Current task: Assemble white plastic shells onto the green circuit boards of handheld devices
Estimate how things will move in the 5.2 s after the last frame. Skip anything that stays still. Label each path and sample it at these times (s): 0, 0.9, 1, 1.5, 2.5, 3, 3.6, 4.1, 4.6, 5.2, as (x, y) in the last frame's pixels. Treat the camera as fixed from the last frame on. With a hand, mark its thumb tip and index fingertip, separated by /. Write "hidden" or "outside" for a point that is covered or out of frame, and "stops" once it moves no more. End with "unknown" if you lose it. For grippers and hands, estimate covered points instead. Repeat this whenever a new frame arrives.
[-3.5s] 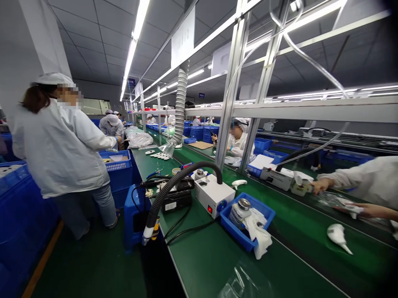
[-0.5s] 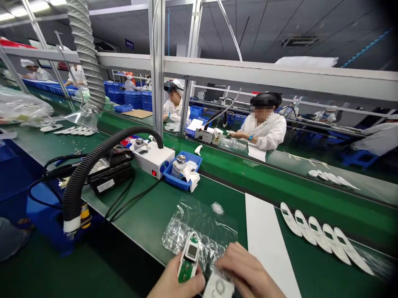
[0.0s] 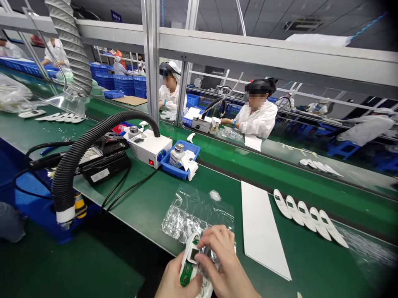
white device body with green circuit board: (189, 261) (181, 252) (173, 251) (156, 245) (150, 240) (155, 242) (137, 251) (66, 259) (51, 263) (65, 247)
white front shell with buttons: (206, 286) (190, 262) (188, 259) (172, 253) (166, 246) (169, 249) (156, 252) (99, 249) (69, 252) (105, 263)
left hand: (202, 276)/(203, 263) (191, 256)/(191, 253) (184, 253)/(182, 241) (169, 246)/(168, 243) (162, 242)/(164, 242) (168, 244)/(169, 244) (149, 249)/(151, 241) (55, 243)/(76, 243) (42, 247)/(67, 251) (60, 231)/(79, 230)
right hand: (202, 250)/(201, 252) (191, 254)/(190, 267) (208, 231)/(208, 242) (207, 200)/(203, 203) (175, 220)/(177, 231) (179, 226)/(180, 233) (153, 241)/(155, 247) (95, 235)/(95, 245) (71, 232)/(68, 253) (109, 243)/(100, 266)

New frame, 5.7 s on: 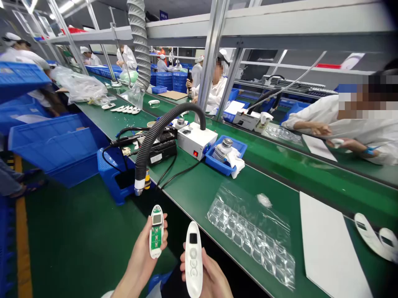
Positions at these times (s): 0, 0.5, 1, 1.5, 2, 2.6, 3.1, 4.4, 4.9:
white device body with green circuit board: (156, 232) (182, 249) (209, 258) outside outside (316, 275) (313, 280) (145, 214) (230, 264)
white front shell with buttons: (193, 259) (197, 263) (215, 266) outside outside (328, 285) (319, 283) (146, 212) (233, 263)
left hand: (155, 217)/(164, 214) (191, 238)/(188, 231) (219, 251)/(217, 242) unknown
right hand: (203, 246)/(184, 247) (201, 263)/(195, 245) (213, 269)/(208, 250) outside/(256, 271) (340, 297)/(322, 281) (330, 263)/(332, 268) (356, 285)/outside unknown

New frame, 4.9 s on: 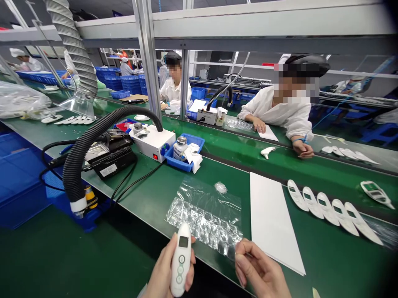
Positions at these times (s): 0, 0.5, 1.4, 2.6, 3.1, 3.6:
white device body with green circuit board: (179, 262) (197, 270) (200, 274) (202, 266) (214, 257) (241, 172)
white front shell with buttons: (182, 260) (200, 270) (205, 273) (207, 267) (217, 258) (242, 170)
left hand: (179, 232)/(195, 241) (196, 241)/(208, 264) (199, 242)/(212, 274) (206, 248)/(209, 249) unknown
right hand: (236, 251)/(236, 266) (212, 253)/(216, 271) (210, 247)/(213, 264) (216, 246)/(212, 244) (214, 241)/(209, 241) (254, 165)/(252, 167)

